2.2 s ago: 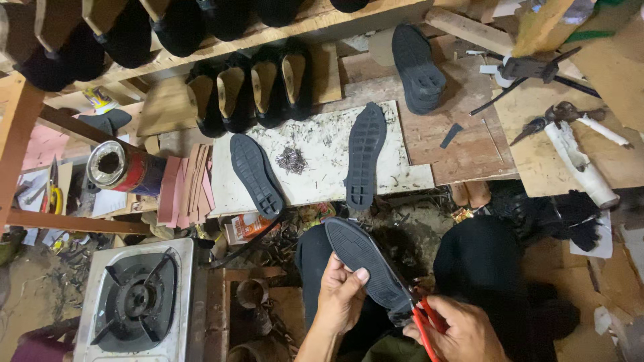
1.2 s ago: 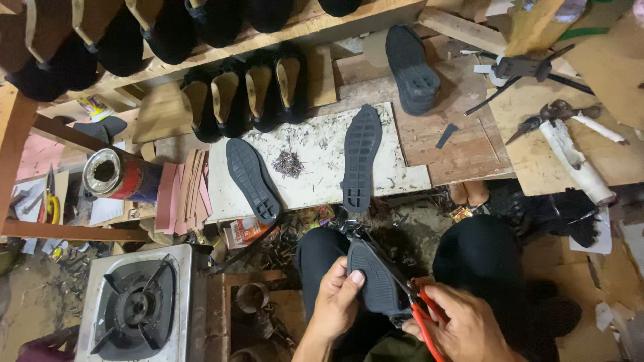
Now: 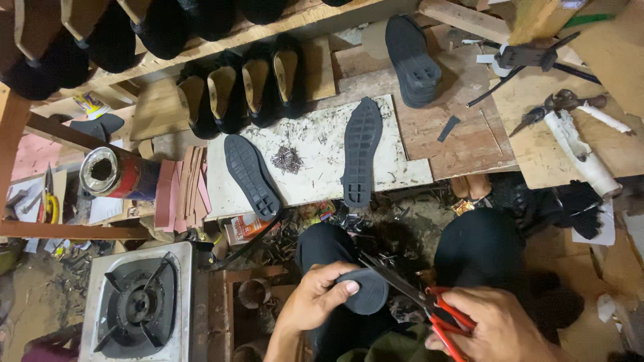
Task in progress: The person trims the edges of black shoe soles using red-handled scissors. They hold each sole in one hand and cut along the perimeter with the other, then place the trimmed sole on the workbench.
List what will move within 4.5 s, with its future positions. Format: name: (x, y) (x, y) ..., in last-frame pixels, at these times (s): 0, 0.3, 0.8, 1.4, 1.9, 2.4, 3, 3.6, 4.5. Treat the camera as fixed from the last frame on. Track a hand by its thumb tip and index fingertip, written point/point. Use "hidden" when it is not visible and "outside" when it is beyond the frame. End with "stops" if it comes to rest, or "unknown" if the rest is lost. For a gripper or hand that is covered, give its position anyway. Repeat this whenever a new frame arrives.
red-handled scissors: (428, 305) (446, 315) (451, 259) (445, 277) (423, 307) (427, 313) (424, 314) (417, 309) (416, 316)
black shoe sole: (366, 295) (363, 299) (411, 287) (372, 271) (329, 255) (328, 258) (336, 265) (358, 273) (350, 276)
left hand: (356, 283)/(364, 278) (352, 294)/(361, 287) (388, 308)/(394, 297) (358, 287)/(362, 259) (327, 266)/(320, 245) (329, 271)/(321, 249) (336, 278)/(331, 255) (348, 263)/(340, 238) (341, 268)/(331, 243)
right hand: (432, 343)/(435, 305) (454, 350)/(463, 323) (424, 283)/(431, 271) (422, 309)/(424, 295) (423, 341)/(427, 296) (425, 343)/(427, 308) (426, 345)/(428, 306) (411, 329)/(424, 317) (417, 339)/(420, 308)

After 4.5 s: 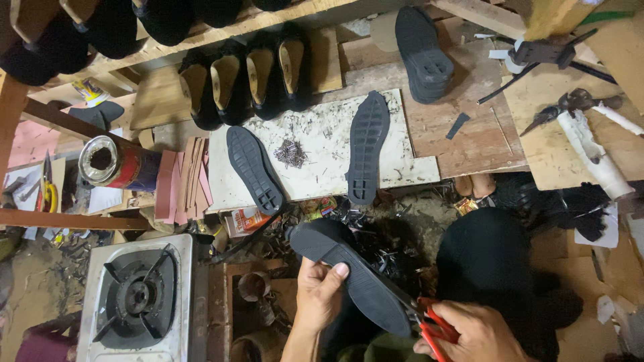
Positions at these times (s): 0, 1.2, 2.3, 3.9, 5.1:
red-handled scissors: (420, 318) (419, 298) (452, 311) (406, 287) (433, 275)
black shoe sole: (353, 277) (364, 272) (361, 297) (374, 271) (250, 171)
left hand: (345, 268)/(335, 242) (348, 272)/(351, 246) (363, 314)/(365, 246) (351, 252)/(360, 255) (245, 256)/(225, 228)
right hand: (420, 342)/(423, 310) (415, 329)/(422, 280) (461, 353)/(464, 316) (389, 308)/(400, 285) (415, 300)/(427, 285)

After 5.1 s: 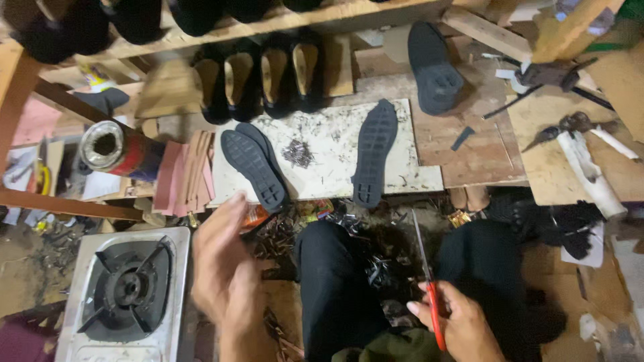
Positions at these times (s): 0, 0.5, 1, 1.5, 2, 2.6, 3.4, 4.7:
red-handled scissors: (430, 283) (403, 300) (412, 292) (418, 285) (410, 282) (412, 305) (437, 306) (426, 291)
black shoe sole: (254, 170) (254, 170) (254, 170) (255, 159) (316, 221) (356, 251) (382, 256) (265, 159)
right hand: (412, 306)/(423, 292) (394, 323)/(406, 303) (402, 316)/(414, 305) (410, 313)/(420, 297) (401, 310)/(412, 289) (415, 327)/(407, 304) (417, 302)/(415, 288) (415, 301)/(418, 301)

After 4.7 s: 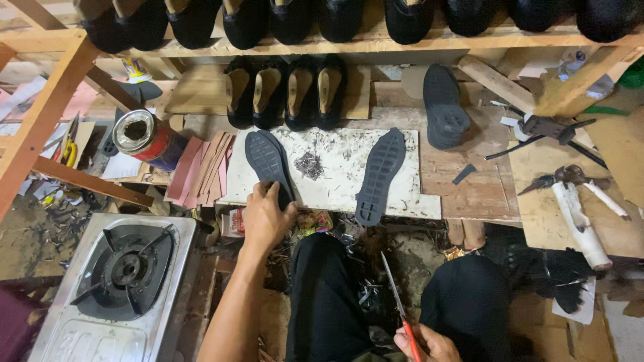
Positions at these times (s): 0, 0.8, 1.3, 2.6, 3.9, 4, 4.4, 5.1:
red-handled scissors: (404, 320) (428, 307) (410, 309) (399, 345) (393, 343) (398, 338) (402, 337) (401, 331)
black shoe sole: (379, 176) (381, 209) (380, 235) (338, 254) (346, 266) (355, 273) (352, 278) (357, 293)
left hand: (295, 205)/(274, 181) (362, 231)/(360, 203) (372, 253)/(370, 240) (344, 283)/(340, 243) (351, 294)/(348, 256) (360, 301)/(356, 261) (337, 270)/(334, 247) (349, 293)/(351, 264)
right hand: (391, 328)/(394, 329) (416, 318)/(415, 321) (403, 329)/(407, 324) outside/(402, 333) outside/(392, 344) (388, 361)/(395, 345) (391, 355)/(403, 345) (395, 359)/(404, 326)

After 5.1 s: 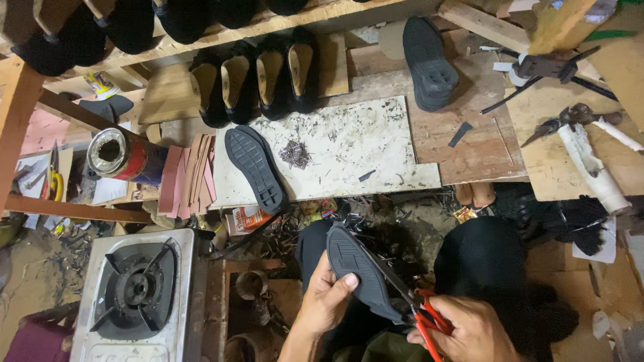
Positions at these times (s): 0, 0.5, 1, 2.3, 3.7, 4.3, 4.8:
red-handled scissors: (416, 307) (413, 303) (416, 306) (442, 300) (445, 281) (415, 300) (418, 303)
black shoe sole: (362, 277) (373, 285) (375, 286) (350, 277) (391, 273) (325, 242) (327, 248)
left hand: (354, 278)/(353, 247) (365, 288)/(367, 257) (363, 283)/(368, 265) (343, 279)/(348, 268) (379, 310)/(401, 288) (327, 259)/(325, 238) (334, 270)/(334, 247)
right hand: (413, 336)/(417, 301) (409, 328)/(416, 283) (411, 335)/(420, 294) (443, 337)/(449, 297) (419, 305)/(424, 282) (410, 327)/(422, 286) (419, 334)/(425, 301)

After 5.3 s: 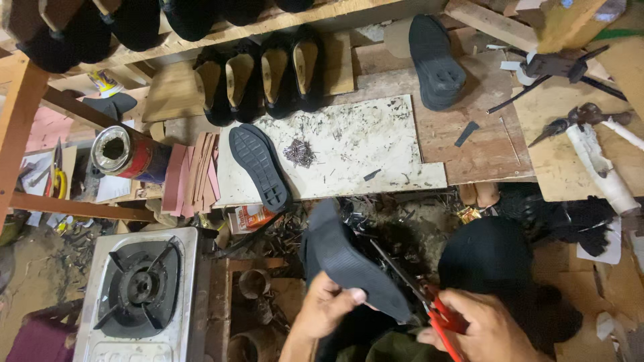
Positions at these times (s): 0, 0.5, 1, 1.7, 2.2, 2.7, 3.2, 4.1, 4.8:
red-handled scissors: (428, 307) (426, 323) (416, 294) (432, 319) (442, 310) (427, 320) (445, 324) (437, 300) (410, 282)
black shoe sole: (352, 264) (366, 268) (358, 270) (364, 293) (359, 289) (362, 296) (354, 296) (336, 266) (348, 301)
left hand: (362, 296)/(366, 275) (354, 266)/(352, 236) (339, 265)/(352, 248) (356, 298)/(365, 276) (354, 293)/(362, 278) (359, 303)/(365, 286) (358, 308)/(360, 249) (351, 290)/(341, 232) (323, 241)/(366, 236)
right hand: (424, 336)/(436, 312) (420, 334)/(416, 314) (413, 326)/(419, 278) (435, 357)/(441, 317) (446, 348)/(447, 298) (435, 355)/(435, 307) (451, 360)/(454, 321) (436, 330)/(443, 300) (413, 314)/(423, 271)

